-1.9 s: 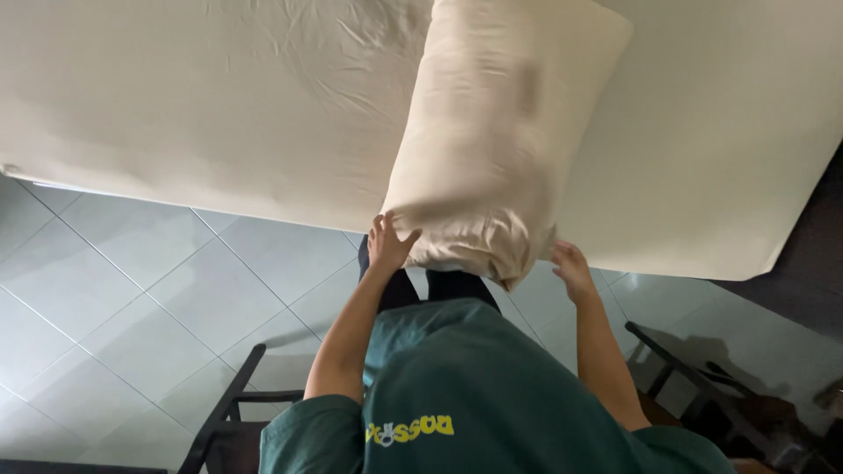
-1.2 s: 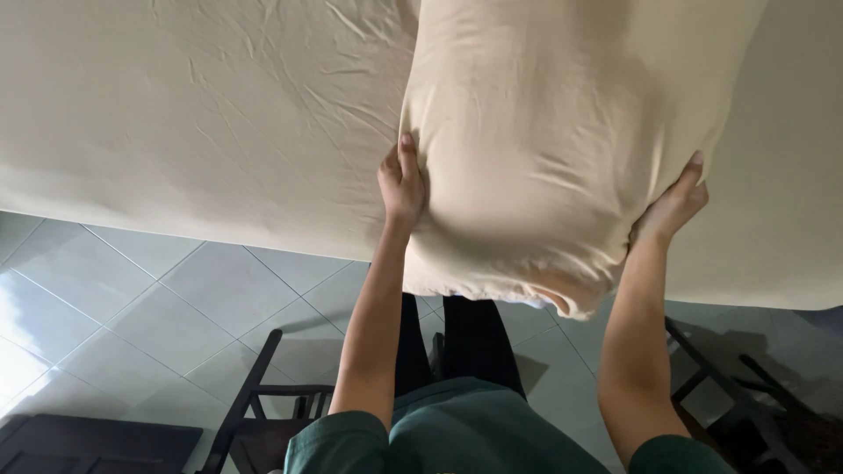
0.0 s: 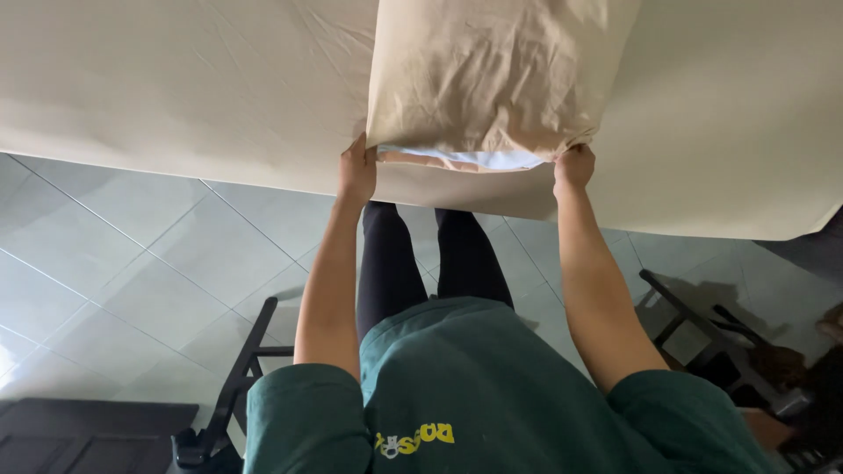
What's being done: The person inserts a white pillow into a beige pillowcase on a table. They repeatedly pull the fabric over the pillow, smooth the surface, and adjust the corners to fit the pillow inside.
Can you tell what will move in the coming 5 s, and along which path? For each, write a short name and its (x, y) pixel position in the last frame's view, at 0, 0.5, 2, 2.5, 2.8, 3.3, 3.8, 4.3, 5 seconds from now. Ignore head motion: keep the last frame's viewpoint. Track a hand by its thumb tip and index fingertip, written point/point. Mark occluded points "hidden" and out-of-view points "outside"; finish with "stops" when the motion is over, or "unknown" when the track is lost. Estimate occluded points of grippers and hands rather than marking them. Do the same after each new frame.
beige pillowcase: (494, 72) (526, 113) (487, 131) (486, 127) (492, 108) (494, 116) (486, 113) (472, 124) (468, 148)
white pillow: (490, 159) (499, 188) (471, 178) (475, 170) (475, 163) (481, 160) (477, 164) (473, 152) (471, 175)
left hand: (371, 147)/(373, 132) (402, 176)/(406, 162) (409, 206)/(407, 206) (408, 179)/(411, 180) (400, 157)/(404, 154) (416, 144)/(420, 142) (434, 157)/(415, 149) (403, 131)/(397, 133) (422, 137)/(437, 160)
right hand: (568, 145)/(563, 146) (419, 151)/(443, 114) (432, 135)/(408, 100) (438, 119)/(435, 92) (445, 107)/(440, 83) (446, 110)/(442, 81) (437, 106)/(444, 80) (471, 87)/(476, 63) (459, 119)/(446, 85)

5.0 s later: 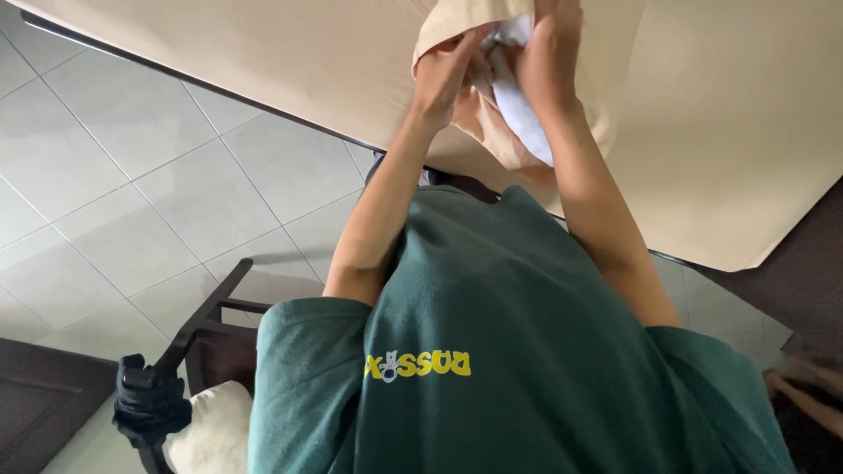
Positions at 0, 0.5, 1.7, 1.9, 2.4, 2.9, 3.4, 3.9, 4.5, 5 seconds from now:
beige pillowcase: (520, 59) (512, 67) (486, 72) (487, 67) (482, 80) (490, 81) (470, 77) (461, 69) (469, 63) (466, 52)
white pillow: (515, 90) (497, 118) (477, 83) (468, 79) (465, 85) (458, 75) (414, 92) (408, 78) (396, 67) (410, 63)
left hand: (484, 32)/(487, 67) (474, 86)/(455, 66) (466, 87)/(455, 95) (444, 69)/(423, 88) (461, 149)/(452, 152) (480, 123)/(474, 125) (508, 154)/(503, 147) (498, 120)/(483, 119) (480, 74)/(478, 54) (491, 100)/(481, 59)
right hand: (515, 35)/outside (505, 29)/(503, 13) (496, 55)/(501, 36) (481, 61)/(495, 44) (489, 65)/(488, 32) (526, 115)/(542, 57) (527, 88)/(526, 88) (544, 103)/(530, 89) (531, 107)/(549, 125) (540, 81)/(540, 72)

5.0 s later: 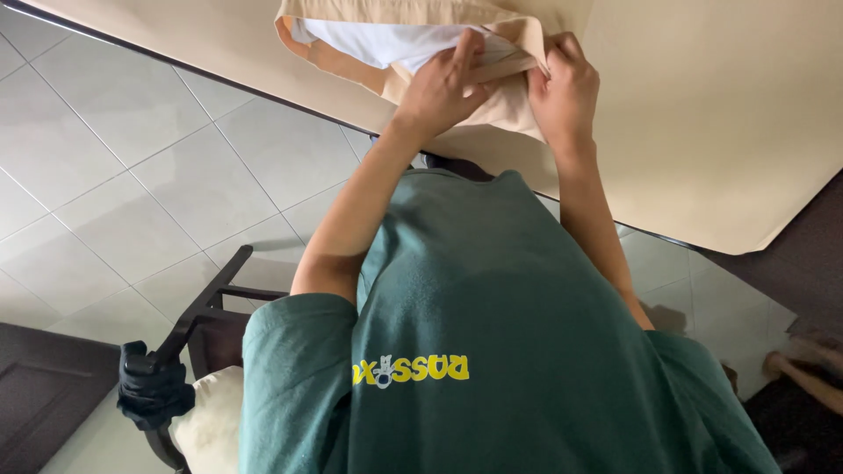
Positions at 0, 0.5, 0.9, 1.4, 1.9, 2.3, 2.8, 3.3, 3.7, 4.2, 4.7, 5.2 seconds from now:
beige pillowcase: (461, 33) (472, 46) (483, 45) (494, 49) (501, 42) (491, 37) (508, 50) (499, 37) (514, 43) (504, 29) (505, 33) (510, 33)
white pillow: (402, 45) (430, 52) (426, 63) (445, 50) (468, 31) (455, 65) (476, 38) (450, 38) (452, 61) (482, 80) (485, 88) (490, 72)
left hand: (487, 84)/(477, 41) (398, 72)/(399, 37) (410, 95)/(401, 56) (409, 73)/(408, 61) (427, 43)/(422, 30) (416, 71)/(422, 61) (450, 49)/(436, 57) (404, 41)/(397, 48) (417, 37)/(435, 64) (440, 54)/(419, 46) (437, 77)/(453, 103) (458, 48)/(472, 72)
right hand: (538, 63)/(538, 54) (511, 86)/(571, 25) (472, 81)/(475, 83) (471, 100)/(476, 89) (478, 82)/(512, 98) (481, 100)/(493, 118) (515, 50)/(517, 58) (518, 58)/(526, 63) (457, 22)/(457, 14) outside/(488, 14) outside/(478, 14) outside/(487, 3)

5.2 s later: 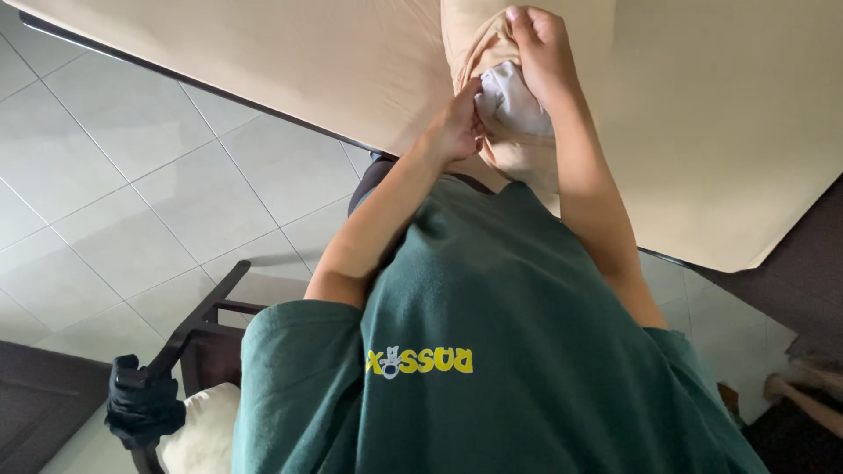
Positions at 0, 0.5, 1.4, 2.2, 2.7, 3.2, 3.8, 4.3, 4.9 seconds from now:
beige pillowcase: (529, 66) (524, 75) (523, 72) (528, 70) (523, 72) (528, 76) (519, 81) (513, 79) (510, 95)
white pillow: (511, 101) (489, 128) (520, 109) (505, 84) (496, 67) (497, 58) hidden hidden hidden
left hand: (479, 79)/(492, 100) (458, 79)/(449, 117) (464, 104)/(445, 48) (474, 36)/(454, 65) (475, 39)/(456, 75) (486, 24)/(469, 51) (478, 36)/(487, 51) (454, 44)/(461, 16) (424, 42)/(438, 10)
right hand: (513, 13)/(509, 41) (473, 96)/(499, 58) (517, 75)/(522, 51) (507, 102)/(518, 81) (504, 112)/(510, 113) (498, 96)/(523, 121) (497, 77)/(490, 48) (519, 61)/(514, 54) (552, 139)/(576, 144)

